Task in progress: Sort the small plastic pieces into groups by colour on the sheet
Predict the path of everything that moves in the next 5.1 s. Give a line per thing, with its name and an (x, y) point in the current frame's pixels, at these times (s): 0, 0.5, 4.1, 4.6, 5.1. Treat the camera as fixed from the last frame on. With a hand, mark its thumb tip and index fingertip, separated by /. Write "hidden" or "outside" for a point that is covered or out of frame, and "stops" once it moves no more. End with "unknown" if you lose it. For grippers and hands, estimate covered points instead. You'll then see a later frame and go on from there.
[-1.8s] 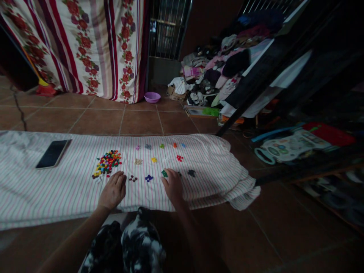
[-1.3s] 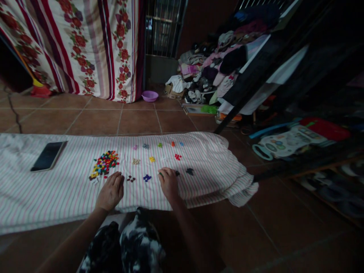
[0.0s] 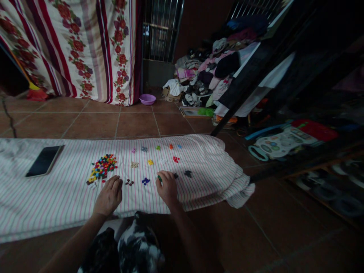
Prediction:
left hand: (120, 187)/(123, 181) (120, 187)/(123, 181) (120, 196)/(124, 190) (133, 232)/(140, 219) outside

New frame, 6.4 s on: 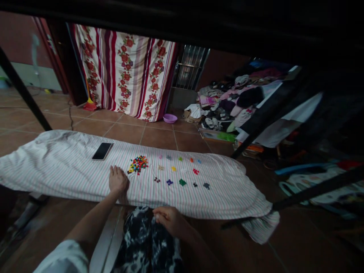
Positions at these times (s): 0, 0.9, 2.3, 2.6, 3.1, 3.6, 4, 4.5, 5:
small red plastic piece: hidden (147, 163) (197, 171) (198, 173) stops
right hand: (157, 216)/(151, 216) (149, 167)/(147, 165) (201, 172)/(197, 172) (202, 175)/(198, 174) (197, 176)/(198, 169) (196, 173)/(195, 172) (199, 174)/(197, 173) (197, 174)/(196, 172) (202, 172)/(200, 171)

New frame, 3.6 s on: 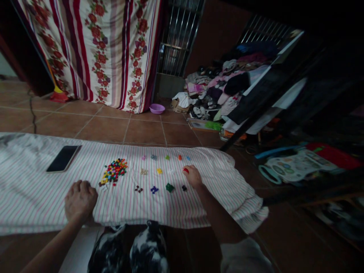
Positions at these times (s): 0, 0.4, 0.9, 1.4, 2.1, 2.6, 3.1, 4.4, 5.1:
right hand: (185, 172)/(183, 171) (188, 173)/(186, 171) (186, 173)/(185, 170) (191, 170)/(189, 168) (193, 172)/(188, 169) (169, 173)/(166, 172) (171, 171)/(169, 169) (179, 170)/(174, 164) (158, 173)/(155, 172)

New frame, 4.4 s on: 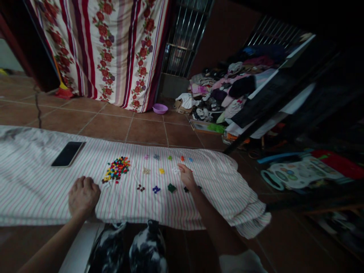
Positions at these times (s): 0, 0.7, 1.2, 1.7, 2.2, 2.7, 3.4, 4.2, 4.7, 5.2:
small dark green plastic piece: hidden hidden hidden hidden hidden (128, 167) (134, 167) (173, 186) stops
right hand: (181, 170)/(177, 165) (161, 173)/(157, 171) (160, 171)/(157, 170) (160, 169)/(157, 167) (147, 166)/(144, 166) (130, 170)/(127, 170) (136, 170)/(133, 168) (176, 187)/(172, 184) (174, 189)/(170, 184) (174, 186)/(170, 181)

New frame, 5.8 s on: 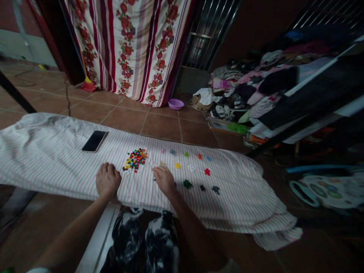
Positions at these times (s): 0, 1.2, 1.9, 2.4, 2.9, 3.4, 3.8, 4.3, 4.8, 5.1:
small dark green plastic piece: hidden (144, 163) (150, 166) (186, 172) (189, 182) (188, 183) (186, 183) (187, 183) (187, 183) hidden
right hand: (155, 172)/(151, 170) (143, 164)/(144, 163) (152, 166)/(151, 168) (187, 172)/(183, 175) (192, 182)/(188, 179) (192, 185)/(187, 178) (188, 183)/(185, 179) (190, 183)/(186, 179) (192, 180)/(188, 175) (169, 172)/(164, 170)

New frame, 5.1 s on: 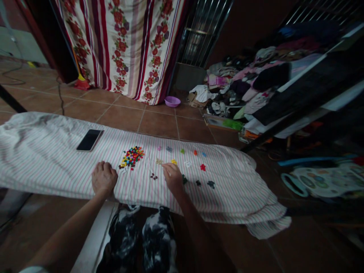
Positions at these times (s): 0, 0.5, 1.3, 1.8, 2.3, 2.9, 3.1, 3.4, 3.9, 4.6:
small brown plastic piece: hidden (135, 164) (141, 162) (155, 170) (153, 175) (153, 177) (153, 177) (153, 176) hidden hidden
right hand: (165, 169)/(160, 166) (135, 166)/(133, 166) (143, 165)/(140, 163) (157, 172)/(152, 171) (155, 179)/(151, 174) (154, 179)/(150, 177) (154, 178)/(150, 178) (154, 178)/(150, 176) (143, 168)/(140, 168) (132, 167)/(131, 168)

